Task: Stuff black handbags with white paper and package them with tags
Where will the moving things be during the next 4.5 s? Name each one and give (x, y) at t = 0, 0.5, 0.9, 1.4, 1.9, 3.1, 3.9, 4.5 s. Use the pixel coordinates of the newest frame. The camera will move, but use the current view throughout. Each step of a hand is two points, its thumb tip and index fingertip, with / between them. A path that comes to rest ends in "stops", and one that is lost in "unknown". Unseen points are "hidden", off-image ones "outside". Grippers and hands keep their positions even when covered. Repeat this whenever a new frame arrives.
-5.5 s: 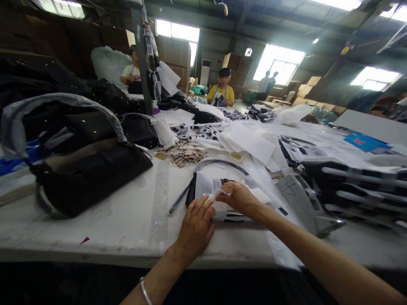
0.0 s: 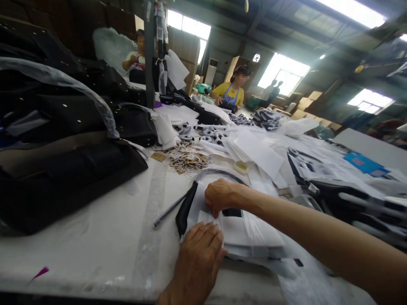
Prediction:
black handbag wrapped in white paper: (230, 229) (230, 229) (230, 229) (230, 229) (227, 224) (246, 237) (238, 231) (243, 235)
strip of clear tape: (216, 218) (217, 205) stops
left hand: (222, 246)/(227, 236) (224, 247)/(227, 236) (225, 248)/(226, 232) (237, 252)/(243, 234) (233, 238)/(246, 224) (242, 250)/(251, 233) (245, 251)/(244, 230) (245, 251)/(245, 229)
right hand: (217, 218)/(215, 208) (215, 191)/(217, 182) (232, 189)/(232, 189) (256, 235)/(249, 210) (251, 263)/(253, 228) (297, 261)/(289, 234) (263, 267)/(271, 243) (302, 277)/(307, 268)

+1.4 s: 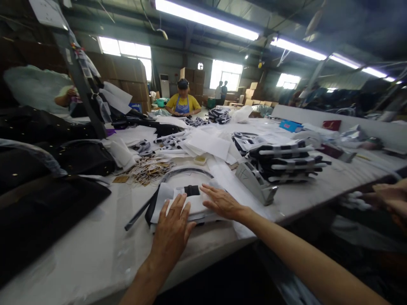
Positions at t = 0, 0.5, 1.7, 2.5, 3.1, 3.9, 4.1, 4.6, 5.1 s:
black handbag wrapped in white paper: (191, 205) (187, 206) (192, 204) (189, 205) (192, 205) (194, 207) (194, 207) (192, 209) (190, 215)
left hand: (189, 217)/(191, 204) (194, 213)/(200, 199) (197, 217)/(202, 203) (199, 216)/(198, 204) (199, 216)/(199, 202) (201, 211)/(199, 203) (202, 213)/(199, 203) (173, 208)/(171, 195) (151, 201)/(153, 196)
right hand: (202, 201)/(199, 188) (206, 223)/(206, 199) (222, 203)/(216, 190) (214, 220)/(215, 203) (233, 212)/(234, 205) (231, 202)/(226, 200) (233, 204)/(226, 201) (209, 212)/(205, 195) (218, 184)/(220, 180)

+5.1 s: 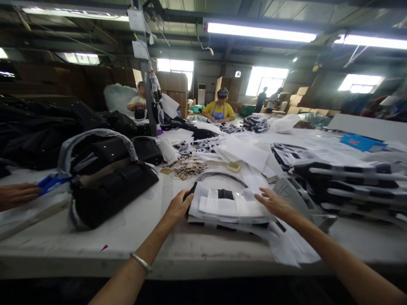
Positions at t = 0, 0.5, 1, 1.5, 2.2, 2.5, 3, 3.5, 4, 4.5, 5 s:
brown hang tag with string: (165, 170) (165, 170) (166, 169) (167, 167) (158, 203) (153, 216) (178, 239) (184, 250) (213, 216) (205, 196) (200, 194)
left hand: (191, 194)/(192, 191) (172, 197)/(174, 200) (174, 170)/(171, 168) (169, 156)/(168, 159) (172, 177)/(169, 182) (170, 188)/(166, 193) (179, 236)/(184, 211) (190, 240)/(198, 252) (182, 203)/(186, 204) (187, 200)/(192, 194) (187, 197)/(187, 200)

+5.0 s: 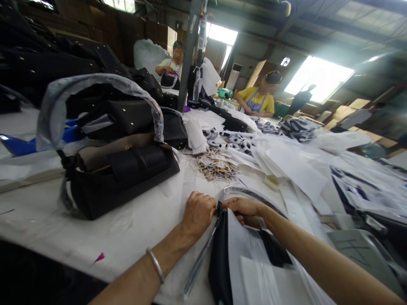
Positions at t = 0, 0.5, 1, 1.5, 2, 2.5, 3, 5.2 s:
brown hang tag with string: (236, 212) (232, 209) (228, 205) (213, 207) (217, 204) (210, 203) (202, 210) (202, 199)
left hand: (215, 208)/(215, 212) (213, 201)/(214, 205) (216, 197)/(212, 200) (214, 193)/(210, 198) (215, 202)/(216, 205) (205, 199)/(203, 202) (198, 205)/(196, 205) (202, 195)/(205, 195)
right hand: (224, 213)/(224, 215) (231, 214)/(224, 202) (229, 216)/(219, 202) (215, 204)/(215, 206) (213, 200)/(213, 200) (224, 201)/(214, 192) (229, 200)/(223, 192) (250, 139)/(250, 136)

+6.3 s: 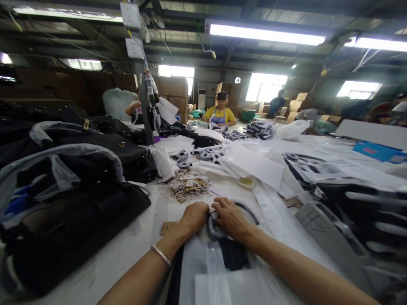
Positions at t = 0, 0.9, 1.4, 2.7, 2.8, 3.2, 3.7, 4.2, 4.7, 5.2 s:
coiled strap wrapped in plastic: (216, 225) (213, 234) stops
white adhesive strip: hidden hidden (213, 189) (194, 204) (195, 204) (196, 209) (194, 206) (195, 204) (194, 200) (199, 203)
left hand: (203, 214)/(207, 215) (207, 218)/(208, 214) (198, 210)/(200, 210) (199, 205)/(203, 210) (199, 205)/(205, 209) (195, 200)/(205, 207) (194, 202)/(197, 205) (192, 206)/(199, 202) (194, 201)/(200, 206) (199, 204)/(199, 216)
right hand: (216, 218)/(211, 211) (219, 194)/(219, 193) (221, 191)/(221, 195) (189, 201)/(192, 199) (190, 201)/(192, 200) (194, 195)/(194, 196) (236, 178)/(235, 173) (191, 203)/(190, 200) (192, 194)/(191, 196) (198, 198)/(198, 203)

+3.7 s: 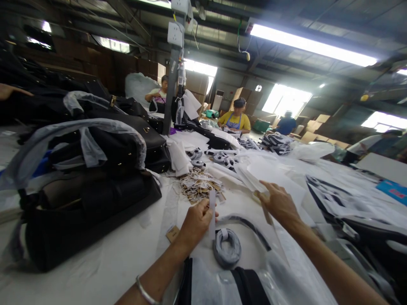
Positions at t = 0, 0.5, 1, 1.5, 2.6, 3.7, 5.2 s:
coiled strap wrapped in plastic: (227, 247) (227, 247) (227, 247) (227, 247) (227, 247) (227, 248) (219, 233)
white adhesive strip: (212, 212) (214, 210) (218, 208) (223, 212) (220, 200) (239, 251) (218, 221)
left hand: (214, 209)/(215, 212) (210, 211)/(216, 209) (217, 208)/(222, 215) (224, 213)/(220, 226) (217, 209)/(216, 212) (222, 235)/(222, 229) (213, 205)/(213, 212)
right hand: (259, 191)/(257, 186) (212, 209)/(210, 205) (221, 201)/(216, 202) (226, 207)/(221, 212) (257, 191)/(258, 185) (237, 259)/(238, 259) (227, 224)/(218, 219)

